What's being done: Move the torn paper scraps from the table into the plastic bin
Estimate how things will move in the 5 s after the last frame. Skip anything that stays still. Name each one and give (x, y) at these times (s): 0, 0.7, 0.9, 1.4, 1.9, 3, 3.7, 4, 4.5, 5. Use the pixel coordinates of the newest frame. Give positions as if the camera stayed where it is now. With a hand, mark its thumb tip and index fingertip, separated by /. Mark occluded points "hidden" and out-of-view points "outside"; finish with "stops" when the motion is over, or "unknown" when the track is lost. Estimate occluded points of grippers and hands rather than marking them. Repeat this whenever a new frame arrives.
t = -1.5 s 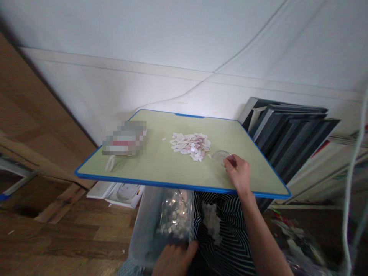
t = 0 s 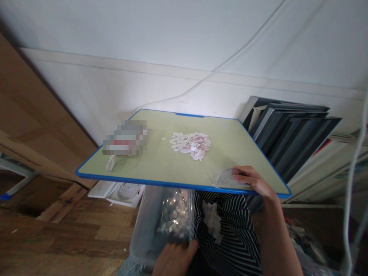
clear plastic protractor: (228, 179) (227, 175) (223, 170) (212, 158) (213, 163) (216, 159) (217, 160) (219, 161) (223, 159) (222, 163)
right hand: (232, 177)/(242, 180) (232, 174)/(239, 180) (230, 170)/(237, 177) (217, 160)/(221, 167) (218, 163)/(222, 170) (220, 161)/(223, 168) (222, 162)/(225, 169) (223, 162)/(227, 169) (227, 161)/(229, 168) (225, 164)/(229, 171)

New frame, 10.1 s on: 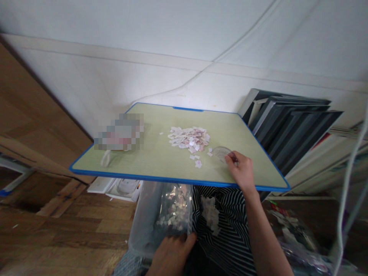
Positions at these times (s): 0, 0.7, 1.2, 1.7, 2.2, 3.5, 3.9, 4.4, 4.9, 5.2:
clear plastic protractor: (222, 155) (222, 156) (218, 155) (217, 159) (219, 157) (217, 156) (215, 160) (219, 157) (221, 156) (224, 155)
right hand: (227, 156)/(229, 163) (227, 157)/(228, 164) (223, 158)/(224, 163) (222, 160)/(226, 168) (224, 160)/(227, 168) (220, 160)/(222, 165) (220, 162)/(221, 168) (223, 160)/(226, 166) (225, 160)/(228, 166) (227, 158)/(230, 165)

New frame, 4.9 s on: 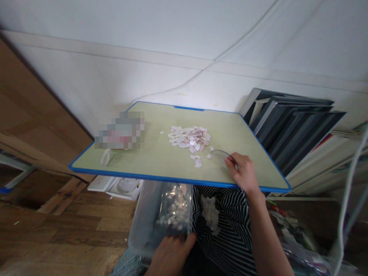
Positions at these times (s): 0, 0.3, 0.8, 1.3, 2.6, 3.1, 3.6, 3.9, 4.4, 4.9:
clear plastic protractor: (221, 156) (224, 155) (225, 155) (226, 157) (222, 163) (223, 166) (226, 174) (227, 176) (222, 167) (203, 169)
small white paper scrap: hidden hidden hidden (213, 158) (211, 168) (209, 168) (212, 179) (213, 185) hidden hidden
right hand: (226, 160)/(228, 166) (228, 158)/(231, 165) (230, 158)/(232, 165) (231, 160)/(234, 168) (228, 164)/(235, 171) (229, 167)/(236, 174) (232, 173)/(240, 177) (233, 177)/(242, 180) (228, 168)/(235, 175) (211, 170)/(220, 177)

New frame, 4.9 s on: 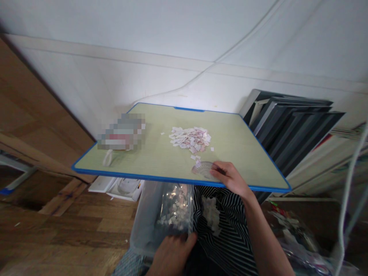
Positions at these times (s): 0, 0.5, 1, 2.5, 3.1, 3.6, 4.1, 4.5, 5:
clear plastic protractor: (204, 169) (198, 171) (193, 176) (216, 166) (216, 161) (218, 161) (217, 162) (220, 160) (224, 158)
right hand: (212, 170)/(221, 178) (204, 172)/(213, 179) (200, 176)/(209, 182) (221, 166)/(229, 174) (221, 162)/(227, 170) (222, 162)/(229, 171) (223, 163)/(229, 172) (224, 161)/(229, 170) (228, 162)/(233, 170)

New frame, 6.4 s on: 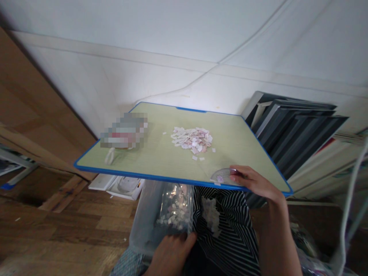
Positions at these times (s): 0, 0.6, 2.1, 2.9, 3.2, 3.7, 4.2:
clear plastic protractor: (222, 172) (226, 177) (189, 175) (206, 156) (216, 161) (223, 168) (226, 166)

